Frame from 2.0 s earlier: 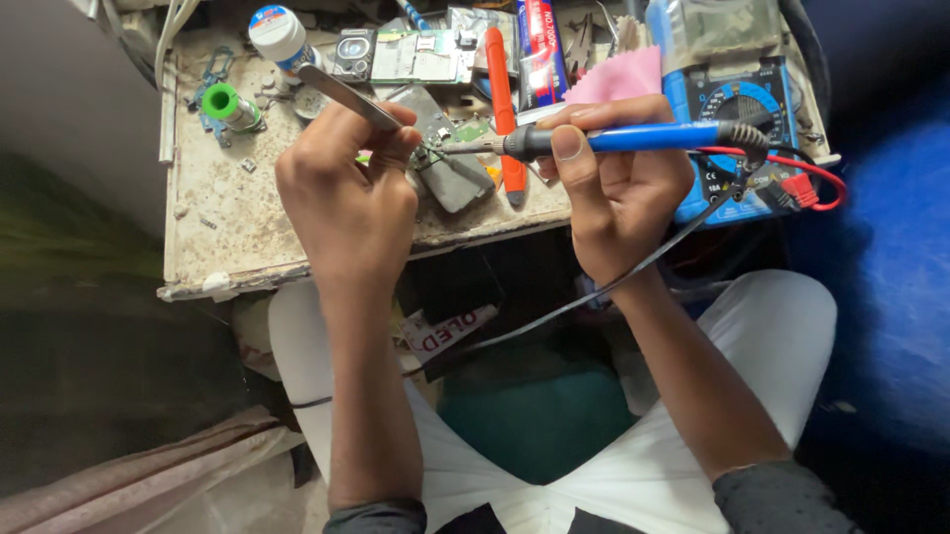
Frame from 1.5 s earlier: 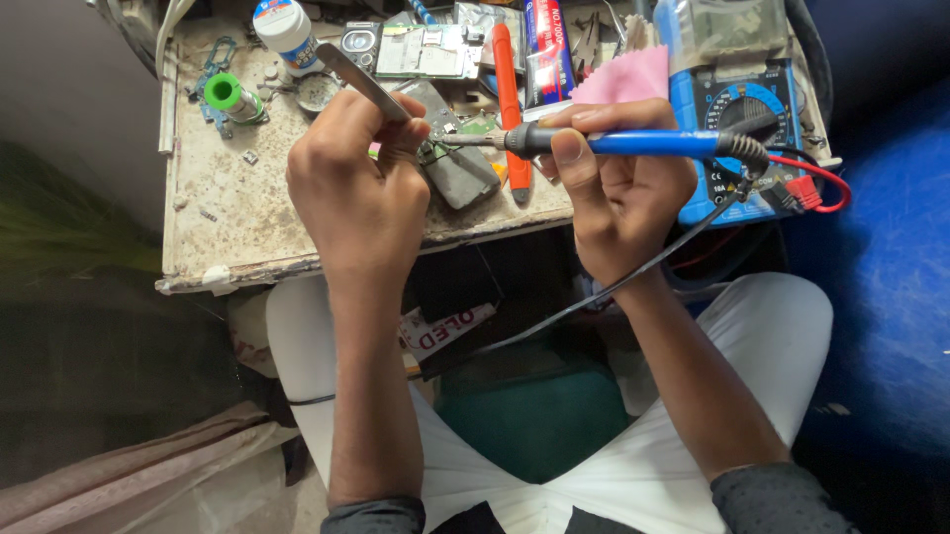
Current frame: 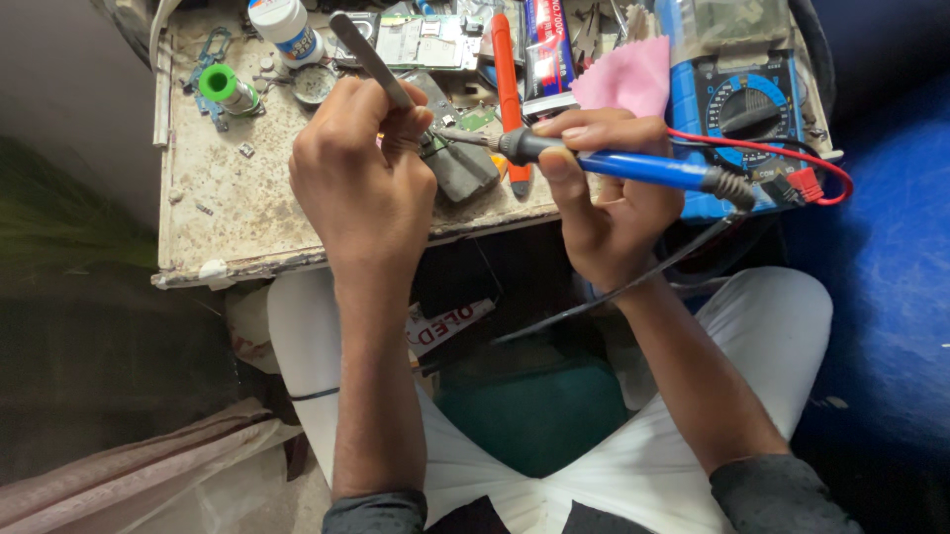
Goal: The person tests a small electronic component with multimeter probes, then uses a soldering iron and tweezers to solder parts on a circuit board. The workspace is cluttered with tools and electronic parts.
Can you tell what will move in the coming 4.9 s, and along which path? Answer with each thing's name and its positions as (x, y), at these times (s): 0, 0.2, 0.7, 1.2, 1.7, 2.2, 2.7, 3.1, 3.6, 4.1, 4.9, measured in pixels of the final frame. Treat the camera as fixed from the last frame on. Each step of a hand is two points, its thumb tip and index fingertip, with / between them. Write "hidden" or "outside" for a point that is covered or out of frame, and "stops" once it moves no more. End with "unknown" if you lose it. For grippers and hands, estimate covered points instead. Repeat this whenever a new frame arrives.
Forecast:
blue soldering iron: (591, 160) (587, 159) (590, 160) (573, 196) (570, 199) (557, 217) (525, 246) (536, 226) (535, 237) (540, 230) (547, 220)
right hand: (551, 160)/(583, 138) (549, 157)/(578, 142) (548, 160)/(582, 146) (528, 190)/(567, 170) (525, 190)/(565, 167) (511, 203)/(553, 185) (483, 224)/(518, 214) (492, 207)/(530, 193) (496, 217)/(534, 207) (502, 214)/(537, 200) (498, 203)/(541, 188)

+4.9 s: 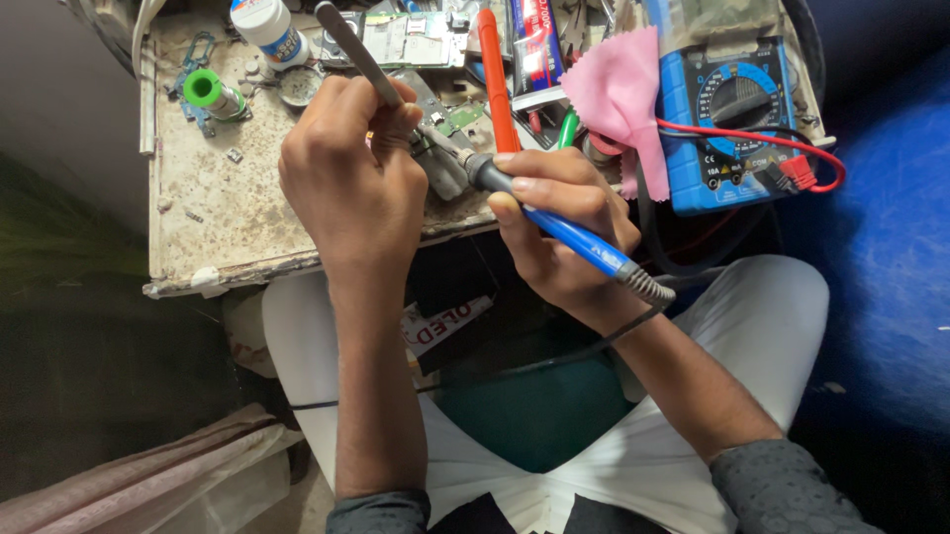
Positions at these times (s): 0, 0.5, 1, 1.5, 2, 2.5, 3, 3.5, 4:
blue soldering iron: (540, 217) (552, 225) (570, 220) (558, 230) (544, 229) (581, 211) (584, 202) stops
right hand: (491, 200)/(533, 184) (507, 213)/(544, 198) (526, 204)/(563, 189) (515, 202)/(543, 192) (508, 232)/(509, 203) (549, 196)/(556, 178) (558, 181)/(562, 169) (554, 177)/(560, 163) (550, 176)/(556, 165)

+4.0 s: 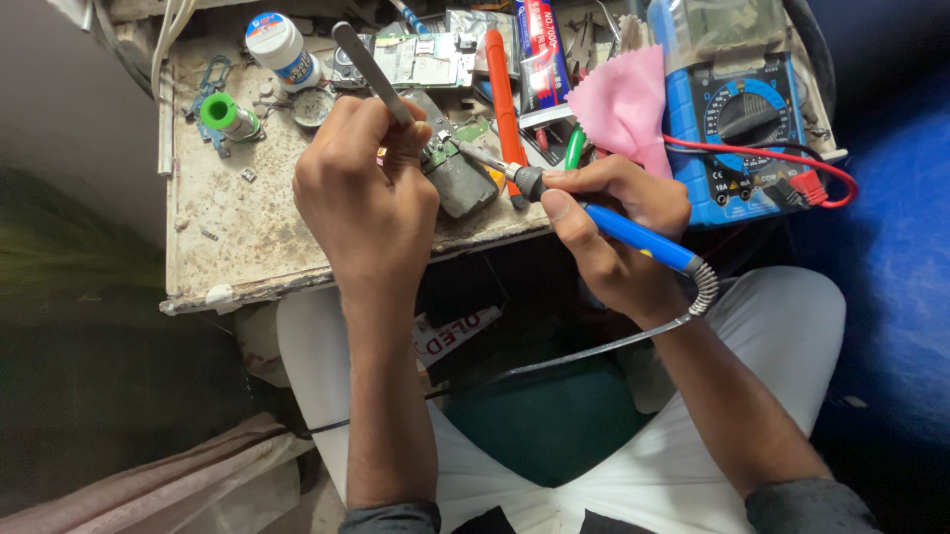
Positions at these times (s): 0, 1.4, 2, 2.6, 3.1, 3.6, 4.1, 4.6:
blue soldering iron: (585, 212) (589, 206) (588, 202) (597, 198) (600, 214) (597, 220) (602, 218) (608, 216)
right hand: (554, 194)/(560, 182) (560, 189)/(559, 179) (555, 196)/(562, 174) (564, 195)/(566, 166) (577, 194)/(574, 180) (573, 198)/(570, 184) (581, 193)/(575, 183) (588, 192)/(580, 184)

